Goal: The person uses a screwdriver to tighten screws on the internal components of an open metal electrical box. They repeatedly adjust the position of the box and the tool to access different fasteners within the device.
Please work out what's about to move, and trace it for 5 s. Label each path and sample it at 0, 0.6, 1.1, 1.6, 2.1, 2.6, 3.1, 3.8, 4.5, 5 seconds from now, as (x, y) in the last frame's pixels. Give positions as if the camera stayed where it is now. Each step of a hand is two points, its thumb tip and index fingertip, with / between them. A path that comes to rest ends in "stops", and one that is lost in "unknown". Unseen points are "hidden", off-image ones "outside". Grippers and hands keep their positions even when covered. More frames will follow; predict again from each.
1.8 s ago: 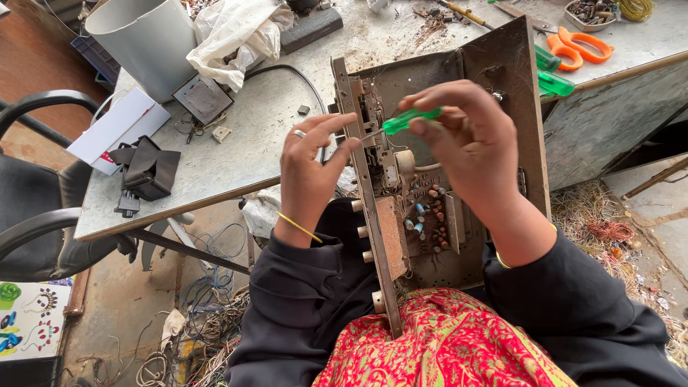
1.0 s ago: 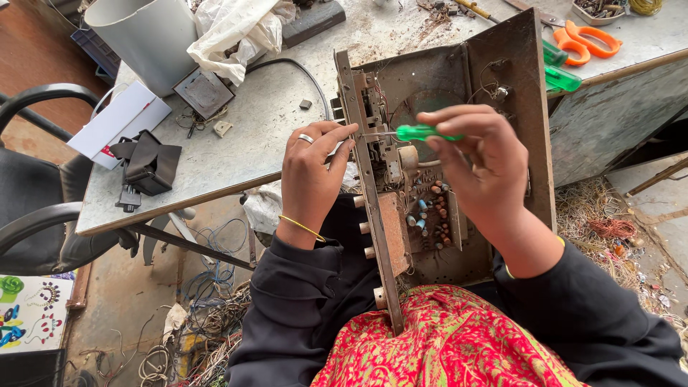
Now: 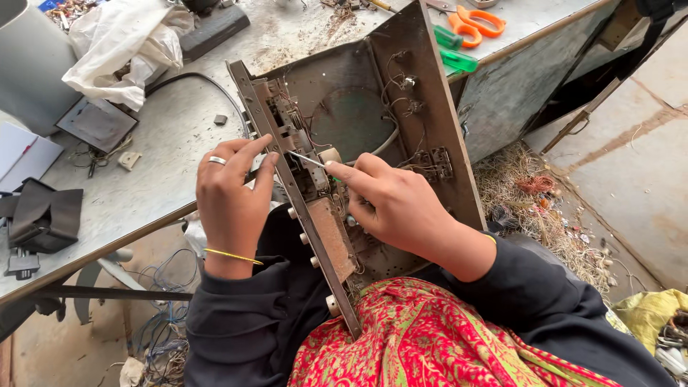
green-handled screwdriver: (324, 167) (325, 175) (310, 171) (324, 181) (315, 171) (342, 181) (356, 171) (298, 125) (271, 107) (250, 92)
open metal electrical box: (360, 167) (359, 183) (359, 183) (367, 183) (364, 167) (359, 174) (362, 177) (360, 180) (361, 184) (347, 182)
left hand: (272, 158)/(265, 140) (278, 164)/(261, 141) (278, 164)/(262, 141) (277, 163)/(272, 150) (285, 154)/(277, 155) (278, 154)/(266, 152) (265, 150)/(261, 150) (252, 135)/(245, 109) (253, 114)/(250, 100) (256, 115)/(255, 97)
right hand: (352, 196)/(330, 165) (346, 191)/(321, 167) (327, 190)/(313, 164) (348, 202)/(324, 176) (342, 214)/(328, 173) (365, 205)/(346, 175) (372, 189)/(365, 162) (322, 141)/(303, 122) (274, 114)/(248, 98) (252, 104)/(274, 86)

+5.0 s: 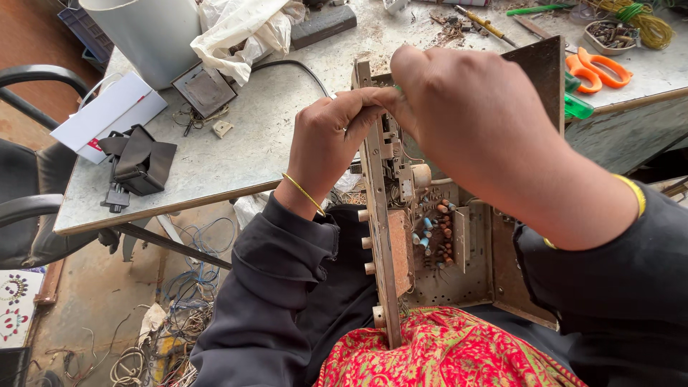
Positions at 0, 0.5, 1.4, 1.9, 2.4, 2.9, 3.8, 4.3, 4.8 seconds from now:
green-handled screwdriver: (398, 88) (382, 104) hidden hidden (380, 110) hidden hidden hidden hidden
left hand: (381, 111)/(387, 94) (382, 110)/(378, 97) (371, 111)/(374, 104) (383, 112)/(382, 103) (378, 111)/(369, 110) (375, 109)/(358, 112) (392, 110)/(393, 92) (383, 108)/(382, 80) (367, 127)/(358, 118)
right hand: (395, 100)/(424, 88) (401, 110)/(418, 95) (375, 106)/(389, 78) (400, 113)/(422, 99) (404, 110)/(397, 95) (413, 125)/(404, 110) (414, 111)/(412, 86) (409, 100)/(404, 77) (384, 124)/(385, 103)

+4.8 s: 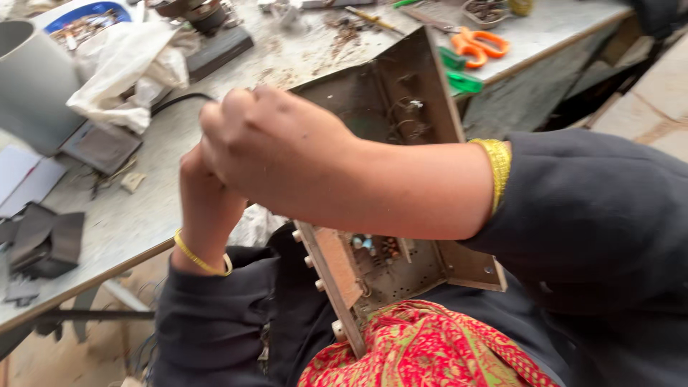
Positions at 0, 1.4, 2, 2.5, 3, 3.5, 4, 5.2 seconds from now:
open metal electrical box: (365, 199) (371, 212) (354, 205) (356, 209) stops
left hand: (254, 159)/(243, 153) (254, 132)/(234, 129) (260, 146)/(239, 123) (267, 141)/(242, 127) (267, 141)/(241, 128) (272, 136)/(247, 121) (277, 142)/(248, 111) (270, 141)/(254, 117)
right hand: (254, 159)/(247, 139) (275, 143)/(270, 130) (256, 133)/(248, 115) (264, 132)/(246, 110) (257, 143)/(236, 122) (254, 138)/(247, 117) (262, 146)/(234, 129) (249, 151)/(238, 124)

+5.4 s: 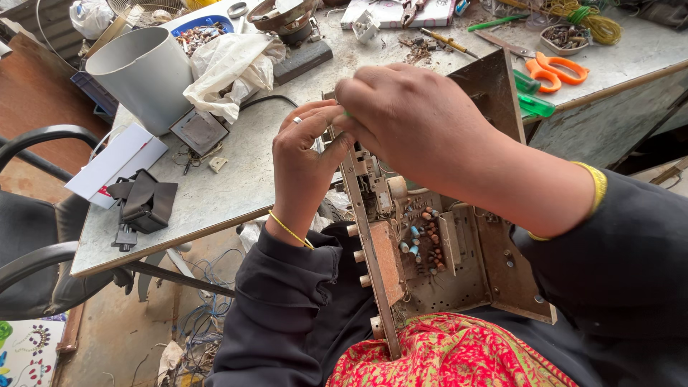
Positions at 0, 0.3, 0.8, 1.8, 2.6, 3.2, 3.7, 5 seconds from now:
green-handled screwdriver: (347, 114) (346, 118) (344, 125) (353, 132) (392, 159) (388, 160) (399, 126) (354, 92)
left hand: (356, 134)/(349, 110) (355, 137)/(348, 112) (356, 137)/(346, 113) (363, 135)/(358, 110) (343, 140)/(335, 139) (338, 141)/(332, 141) (348, 164)/(338, 152) (359, 113)/(358, 96)
right hand: (346, 133)/(356, 109) (349, 132)/(356, 104) (354, 140)/(340, 108) (366, 147)/(365, 122) (395, 163)/(406, 146) (387, 162)/(400, 145) (402, 132)/(417, 119) (334, 108)/(350, 64)

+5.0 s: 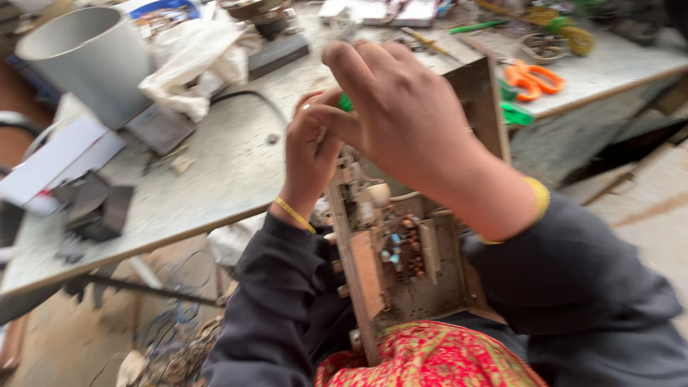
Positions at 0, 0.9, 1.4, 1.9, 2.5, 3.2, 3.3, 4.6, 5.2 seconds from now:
green-handled screwdriver: (345, 102) (362, 104) (355, 102) (347, 100) (344, 116) (369, 125) hidden hidden hidden
open metal electrical box: (414, 210) (418, 214) (418, 213) (415, 211) (415, 215) (417, 209) (414, 213) (428, 214) (425, 214)
left hand: (347, 121)/(346, 102) (352, 128)/(350, 108) (359, 125)/(354, 97) (349, 121)/(345, 95) (349, 126)/(348, 97) (363, 131)/(355, 111) (359, 130)/(359, 109) (346, 108)/(353, 89) (349, 114)/(351, 96)
right hand: (323, 118)/(342, 72) (348, 110)/(331, 74) (346, 112)/(337, 84) (345, 108)/(332, 85) (361, 113)/(339, 86) (351, 122)/(346, 86) (361, 116)/(349, 78) (357, 97)/(359, 86) (360, 103)/(361, 83)

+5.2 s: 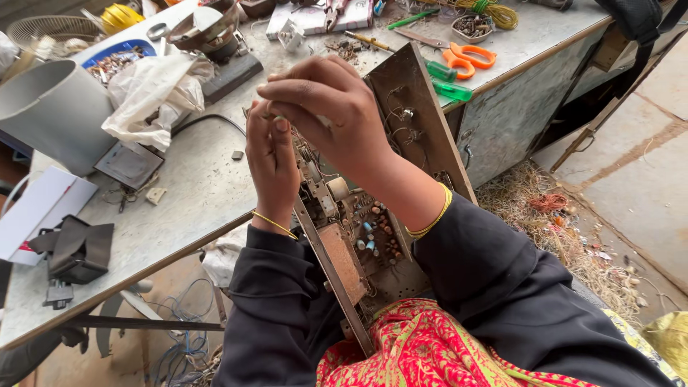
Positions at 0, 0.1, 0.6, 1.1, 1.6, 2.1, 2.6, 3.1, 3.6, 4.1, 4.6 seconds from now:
green-handled screwdriver: hidden (278, 114) (276, 114) (273, 114) (273, 115) (277, 100) (268, 107) (277, 97) (280, 110) (275, 104) (273, 109)
open metal electrical box: (371, 199) (366, 198) (361, 201) (360, 200) (363, 199) (362, 202) (360, 199) (361, 201) stops
left hand: (280, 119)/(280, 102) (281, 118)/(279, 102) (282, 120)/(276, 101) (281, 118)/(272, 101) (282, 117)/(273, 101) (280, 118)/(280, 105) (277, 119)/(277, 102) (284, 117)/(278, 100) (287, 116)/(283, 102) (288, 121)/(278, 97) (267, 124)/(255, 86)
right hand: (272, 105)/(264, 88) (276, 103)/(261, 83) (272, 106)/(262, 81) (270, 108)/(257, 81) (273, 109)/(255, 87) (263, 111)/(262, 85) (258, 119)/(246, 91) (263, 104)/(260, 78) (273, 98)/(265, 76) (269, 104)/(257, 79) (291, 105)/(276, 82)

